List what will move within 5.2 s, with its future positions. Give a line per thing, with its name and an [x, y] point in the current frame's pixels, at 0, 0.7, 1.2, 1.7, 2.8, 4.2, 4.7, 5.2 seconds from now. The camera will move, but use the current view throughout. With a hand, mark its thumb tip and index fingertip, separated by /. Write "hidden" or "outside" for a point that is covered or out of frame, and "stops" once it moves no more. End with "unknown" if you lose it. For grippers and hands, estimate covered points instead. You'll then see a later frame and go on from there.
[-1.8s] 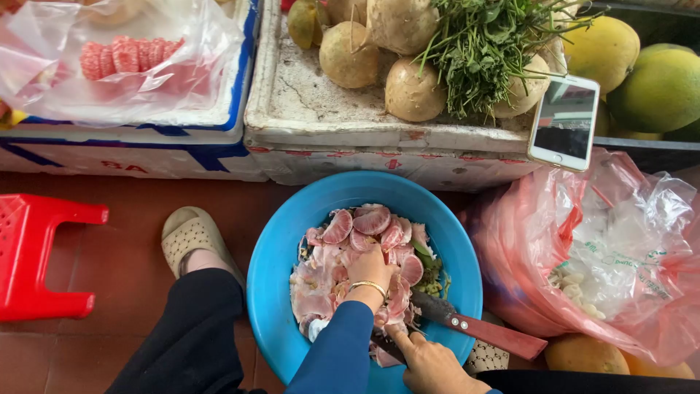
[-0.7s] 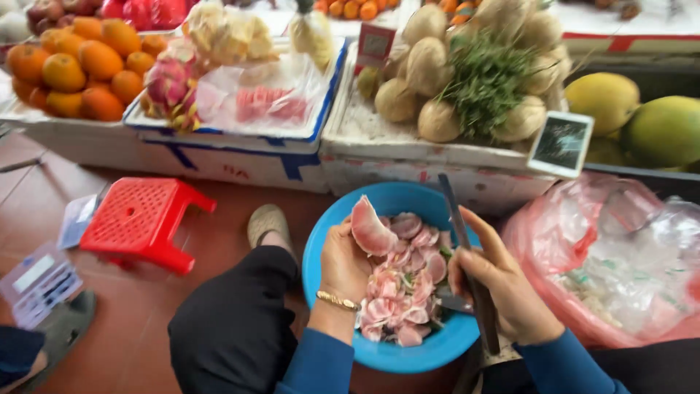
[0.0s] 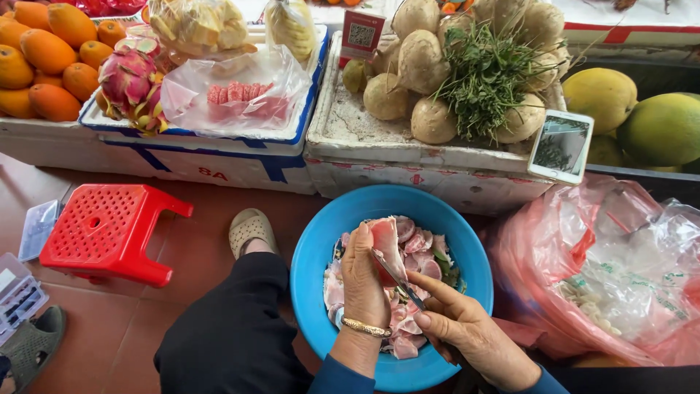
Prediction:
pink pomelo segment: [385, 247] [380, 241] [383, 243] [403, 250] [404, 261] [421, 287] [413, 282] [378, 257]
knife with brown wooden handle: [420, 306] [415, 304] [420, 302] [424, 291] [426, 281] [467, 259] [469, 264] [421, 340]
left hand: [362, 227]/[384, 232] [372, 220]/[378, 246] [368, 226]/[386, 226] [392, 224]/[385, 267] [410, 239]/[407, 261] [433, 258]/[436, 254] [412, 260]/[427, 268] [365, 234]/[381, 242]
right hand: [417, 316]/[403, 274] [411, 315]/[405, 268] [411, 314]/[417, 256] [415, 307]/[429, 246] [423, 301]/[432, 239] [473, 243]/[443, 231] [464, 232]/[449, 227] [404, 283]/[404, 278]

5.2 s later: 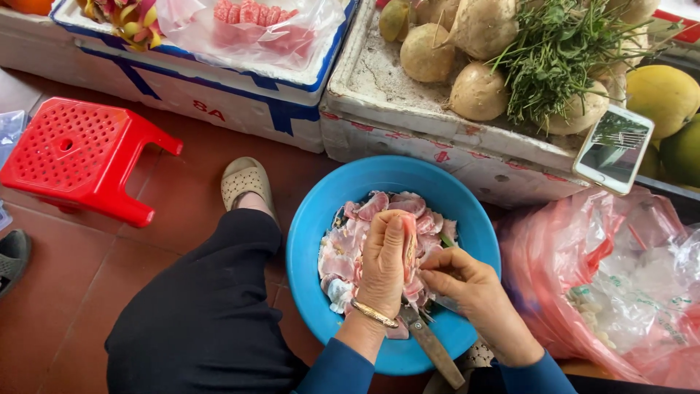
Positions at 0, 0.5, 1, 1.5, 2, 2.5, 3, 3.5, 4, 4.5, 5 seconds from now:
pink pomelo segment: [407, 246] [419, 239] [420, 242] [433, 233] [442, 240] [449, 252] [408, 242] [401, 237] [397, 243] [435, 252] [438, 250]
left hand: [398, 218]/[413, 229] [420, 230]/[425, 225] [418, 230]/[420, 227] [460, 259]/[431, 208] [444, 268]/[443, 219] [463, 253]/[460, 232] [393, 220]/[419, 218] [407, 224]/[410, 220] [396, 226]/[397, 215] [424, 239]/[407, 216] [432, 243]/[430, 227]
right hand: [423, 274]/[424, 269] [420, 272]/[426, 278] [426, 281]/[429, 279] [457, 264]/[447, 259] [471, 259]/[463, 258] [457, 251]/[459, 254] [446, 267]/[447, 268] [423, 264]/[431, 263] [407, 313]/[413, 266] [470, 243]/[479, 224] [467, 243]/[463, 240]

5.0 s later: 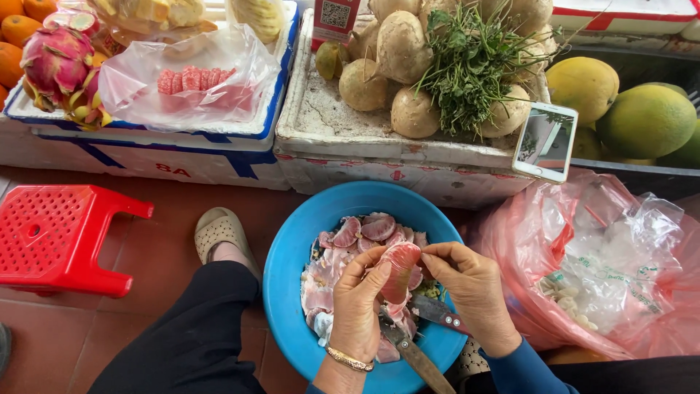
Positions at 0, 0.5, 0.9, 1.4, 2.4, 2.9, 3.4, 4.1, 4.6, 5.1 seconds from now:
left hand: [388, 265]/[386, 249] [389, 263]/[388, 249] [392, 266]/[392, 252] [398, 263]/[405, 253] [391, 268]/[397, 252] [405, 268]/[404, 252] [416, 279]/[403, 256] [408, 273]/[413, 258] [401, 258]/[410, 250] [389, 250]/[401, 244]
right hand: [425, 258]/[421, 256] [426, 259]/[422, 257] [428, 261]/[425, 262] [427, 261]/[424, 262] [427, 267]/[423, 274] [417, 272]/[412, 268] [417, 274]/[411, 270] [417, 272]/[417, 275] [420, 266]/[419, 264] [405, 258]/[413, 261]

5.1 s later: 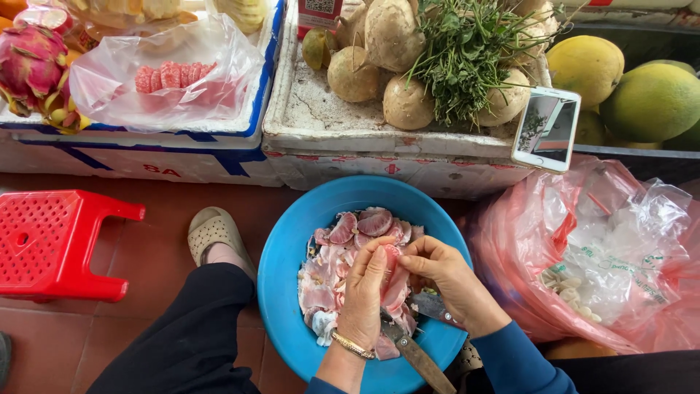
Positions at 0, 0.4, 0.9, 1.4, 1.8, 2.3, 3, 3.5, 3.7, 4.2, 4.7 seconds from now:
pink pomelo segment: [392, 269] [394, 271] [355, 260] [353, 261] [364, 268] [378, 263] [386, 264] [386, 274] [382, 275] [376, 263] [375, 268]
left hand: [383, 251]/[396, 244] [397, 259]/[404, 251] [331, 240]/[351, 228] [353, 243]/[358, 242] [347, 242]/[373, 240] [376, 254]/[374, 237] [381, 257]/[375, 245] [379, 254]/[384, 250] [376, 253]/[384, 251] [369, 247]/[374, 242] [364, 248]/[372, 242]
right hand: [401, 257]/[409, 260] [403, 260]/[420, 264] [397, 267]/[408, 255] [382, 275]/[390, 278] [398, 275]/[421, 285] [387, 261]/[389, 258] [406, 263]/[402, 259] [396, 267]/[397, 271] [397, 270]/[395, 269] [385, 271]/[387, 268] [398, 271]/[400, 269]

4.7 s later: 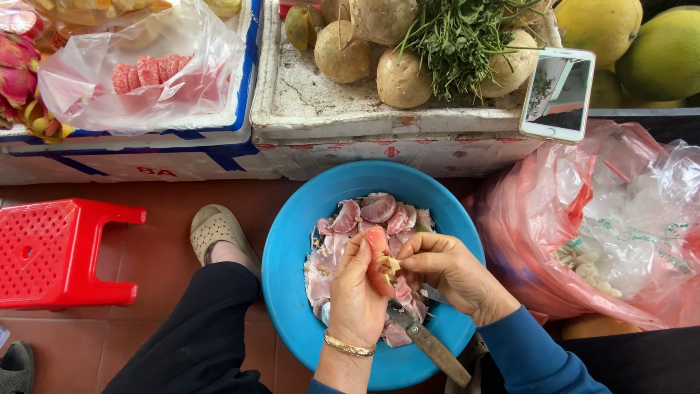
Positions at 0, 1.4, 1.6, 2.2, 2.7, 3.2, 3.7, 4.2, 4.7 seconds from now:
pink pomelo segment: [378, 260] [377, 249] [378, 248] [374, 256] [379, 258] [356, 272] [343, 272] stops
knife with brown wooden handle: [421, 337] [421, 337] [421, 337] [421, 337] [421, 337] [416, 333] [453, 373] [394, 325] [383, 330]
left hand: [365, 241]/[373, 233] [365, 238]/[369, 226] [369, 241]/[371, 230] [358, 238]/[366, 228] [347, 243]/[381, 221] [324, 247]/[355, 229] [299, 252]/[342, 228] [288, 261]/[335, 235] [285, 262]/[335, 245]
right hand: [403, 263]/[404, 261] [387, 273]/[389, 276] [394, 270]/[401, 277] [407, 246]/[404, 240] [388, 261]/[398, 252] [399, 335]/[392, 290] [411, 318]/[393, 264] [389, 345]/[381, 282] [377, 346]/[372, 284]

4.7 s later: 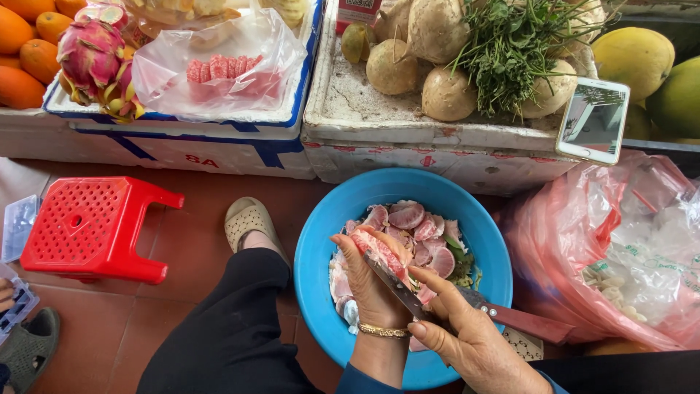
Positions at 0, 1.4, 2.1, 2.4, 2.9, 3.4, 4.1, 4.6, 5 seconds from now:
pink pomelo segment: [381, 255] [395, 258] [388, 252] [396, 260] [407, 275] [405, 271] [404, 266] [419, 275] [421, 282]
knife with brown wooden handle: [418, 311] [433, 294] [425, 306] [425, 307] [438, 300] [454, 304] [435, 306] [433, 301] [510, 343]
left hand: [333, 240]/[378, 230] [385, 242]/[385, 260] [347, 234]/[396, 247] [360, 241]/[408, 262] [379, 243]/[413, 265] [372, 246]/[407, 257] [376, 247]/[408, 254] [401, 249]/[425, 265] [399, 254]/[429, 268]
right hand: [414, 323]/[408, 269] [431, 317]/[422, 267] [422, 319]/[418, 250] [419, 319]/[415, 254] [437, 321]/[426, 272] [455, 315]/[443, 240] [435, 318]/[418, 256] [434, 320]/[423, 268] [489, 313]/[446, 250]

